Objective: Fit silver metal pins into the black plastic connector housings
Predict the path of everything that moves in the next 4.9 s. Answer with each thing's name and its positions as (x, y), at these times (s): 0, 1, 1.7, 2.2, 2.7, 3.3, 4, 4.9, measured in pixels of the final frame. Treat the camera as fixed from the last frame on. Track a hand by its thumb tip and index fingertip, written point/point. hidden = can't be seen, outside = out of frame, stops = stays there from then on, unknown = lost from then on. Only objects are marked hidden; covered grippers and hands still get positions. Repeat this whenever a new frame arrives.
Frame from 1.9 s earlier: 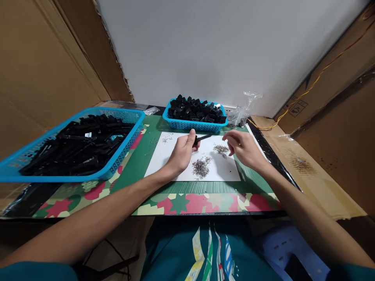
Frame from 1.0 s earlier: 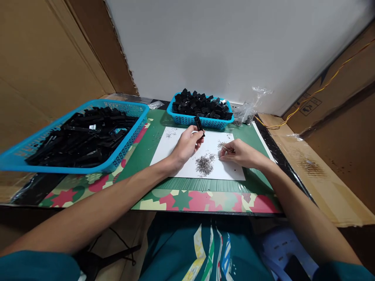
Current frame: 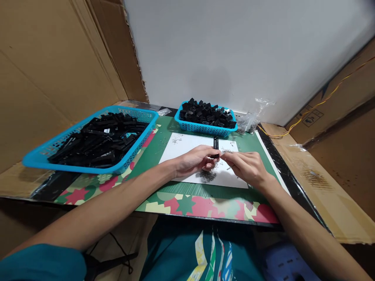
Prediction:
black plastic connector housing: (216, 148) (212, 142) (215, 145) (217, 143) (220, 147) (221, 148) (229, 170) (231, 170)
thin metal rod tool: hidden hidden (236, 168) (235, 169) (234, 171) (239, 167) hidden (247, 148)
left hand: (224, 151)/(218, 158) (222, 149)/(217, 153) (222, 144)/(232, 149) (221, 143)/(229, 150) (223, 147)/(228, 155) (224, 145)/(231, 156) (231, 175)/(230, 163) (227, 175)/(227, 173)
right hand: (228, 158)/(220, 158) (221, 152)/(222, 155) (230, 154)/(223, 154) (229, 157)/(221, 153) (225, 159)/(218, 160) (224, 159)/(219, 158) (233, 170)/(232, 173) (235, 154)/(232, 157)

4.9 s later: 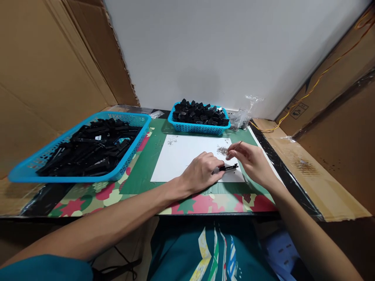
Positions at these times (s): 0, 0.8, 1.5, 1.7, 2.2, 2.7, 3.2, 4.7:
black plastic connector housing: (227, 167) (227, 170) (185, 130) (167, 105) hidden hidden hidden hidden
thin metal rod tool: (240, 144) (231, 155) (251, 151) (241, 155) (239, 158) (248, 120) hidden hidden
left hand: (224, 172)/(224, 170) (225, 173)/(223, 173) (192, 131)/(191, 129) (170, 106)/(169, 104) (172, 111)/(173, 104) (123, 126)/(121, 119) (117, 130)/(119, 125) (222, 149)/(222, 156)
right hand: (230, 151)/(227, 154) (226, 162)/(228, 167) (244, 155)/(244, 158) (237, 160)/(236, 162) (236, 163)/(232, 159) (245, 131)/(240, 109) (235, 140)/(229, 142) (224, 152)/(225, 151)

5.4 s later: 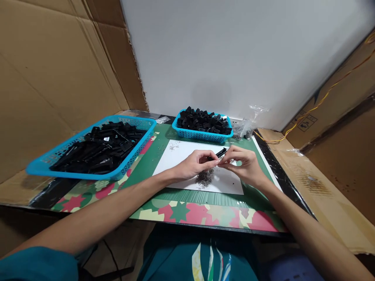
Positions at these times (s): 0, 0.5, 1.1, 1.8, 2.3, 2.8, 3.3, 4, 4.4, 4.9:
black plastic connector housing: (220, 154) (217, 150) (215, 149) (218, 150) (219, 154) (222, 154) (221, 160) (219, 170) stops
thin metal rod tool: hidden hidden hidden hidden (228, 178) (234, 169) hidden hidden hidden hidden
left hand: (222, 163)/(220, 165) (219, 161)/(216, 163) (219, 160)/(216, 161) (222, 161)/(212, 147) (222, 166)/(221, 150) (220, 157)/(227, 154) (222, 165)/(220, 158) (220, 173)/(219, 170) (219, 173)/(219, 171) (220, 174)/(218, 174)
right hand: (220, 164)/(219, 164) (220, 161)/(219, 159) (219, 160)/(218, 162) (226, 160)/(221, 163) (223, 164)/(218, 168) (225, 160)/(219, 158) (228, 160)/(223, 163) (226, 169)/(223, 172) (225, 170)/(225, 175) (225, 173)/(226, 177)

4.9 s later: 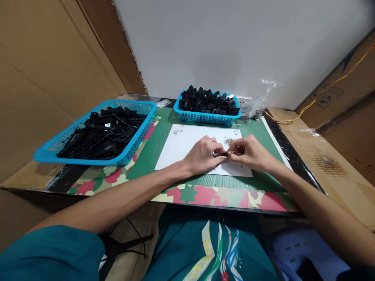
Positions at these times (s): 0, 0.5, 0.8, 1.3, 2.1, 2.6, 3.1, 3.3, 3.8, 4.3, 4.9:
right hand: (231, 155)/(232, 160) (236, 141)/(229, 144) (230, 138)/(231, 142) (225, 144)/(229, 147) (230, 147)/(228, 152) (233, 152)/(229, 155) (233, 155)/(232, 157) (232, 153)/(232, 156) (236, 151)/(232, 152) (229, 143)/(232, 146) (225, 148)/(231, 149)

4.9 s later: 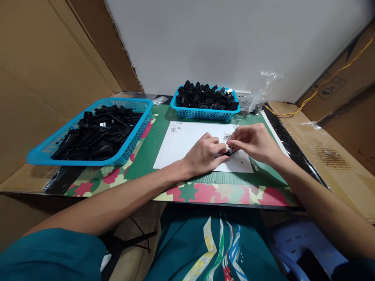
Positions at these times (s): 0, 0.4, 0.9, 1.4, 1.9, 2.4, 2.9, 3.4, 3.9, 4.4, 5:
black plastic connector housing: (227, 153) (226, 152) (228, 134) (220, 128) (220, 124) (220, 124) (222, 125) stops
thin metal rod tool: hidden hidden hidden (241, 143) hidden hidden hidden (244, 134) (243, 133) (241, 130) hidden
left hand: (227, 157)/(224, 155) (226, 155)/(223, 156) (224, 138)/(220, 135) (218, 131)/(217, 127) (220, 134)/(223, 134) (219, 136)/(222, 135) (220, 136)/(223, 136) (220, 136)/(223, 137) (219, 137)/(223, 138) (231, 140)/(230, 138) (229, 134)/(227, 135)
right hand: (224, 144)/(231, 145) (225, 146)/(231, 148) (251, 116)/(249, 121) (238, 149)/(239, 150) (238, 145)/(239, 147) (237, 139)/(241, 143) (238, 141)/(239, 144) (238, 141)/(240, 143) (238, 136)/(241, 140) (230, 136)/(233, 139) (227, 133)/(230, 138)

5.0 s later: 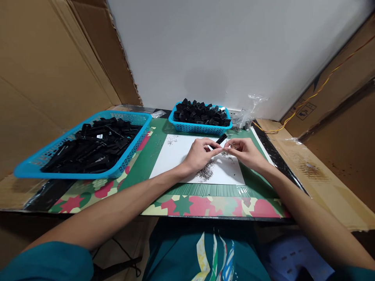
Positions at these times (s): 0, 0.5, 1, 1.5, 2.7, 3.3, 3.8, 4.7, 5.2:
black plastic connector housing: (220, 140) (218, 138) (220, 139) (222, 139) (227, 156) (227, 161) (227, 161) (225, 162) (225, 164)
left hand: (224, 149)/(223, 149) (223, 146)/(221, 148) (224, 147)/(223, 149) (227, 147)/(225, 150) (229, 162)/(228, 157) (226, 165)/(228, 165) (226, 164)/(226, 169) (227, 168)/(227, 170) (227, 171)/(227, 171)
right hand: (223, 148)/(225, 152) (229, 148)/(230, 151) (224, 151)/(220, 148) (226, 145)/(224, 146) (233, 147)/(242, 151) (230, 160)/(236, 162) (232, 160)/(232, 162) (231, 162)/(233, 166) (243, 142)/(238, 147)

